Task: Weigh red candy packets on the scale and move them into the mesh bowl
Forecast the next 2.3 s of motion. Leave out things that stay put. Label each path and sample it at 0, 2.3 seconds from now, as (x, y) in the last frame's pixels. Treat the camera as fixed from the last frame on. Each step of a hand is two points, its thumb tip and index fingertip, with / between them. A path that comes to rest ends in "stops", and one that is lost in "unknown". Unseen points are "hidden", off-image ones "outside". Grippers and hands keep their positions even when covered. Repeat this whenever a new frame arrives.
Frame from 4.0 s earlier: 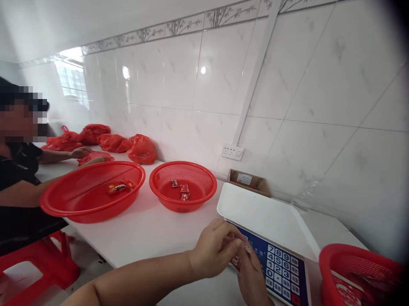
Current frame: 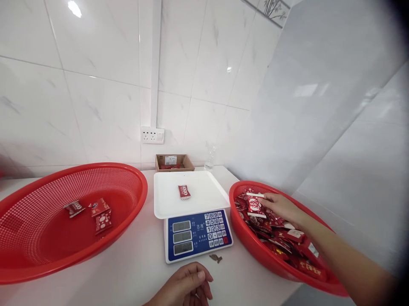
red candy packet with white emblem: (255, 205) (186, 193)
left hand: (206, 269)/(210, 281) (209, 277)/(209, 283)

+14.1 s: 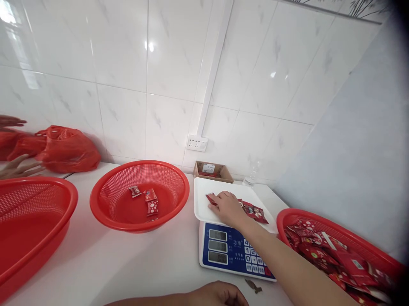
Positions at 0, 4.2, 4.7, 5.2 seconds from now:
red mesh bowl: (141, 195) (141, 195) (137, 226) outside
left hand: outside (182, 253)/(184, 230) (96, 249)/(96, 230) (70, 234)/(60, 222)
right hand: (210, 203)/(208, 195) (249, 207)/(247, 197) (248, 208)/(245, 196) (251, 204)/(249, 195)

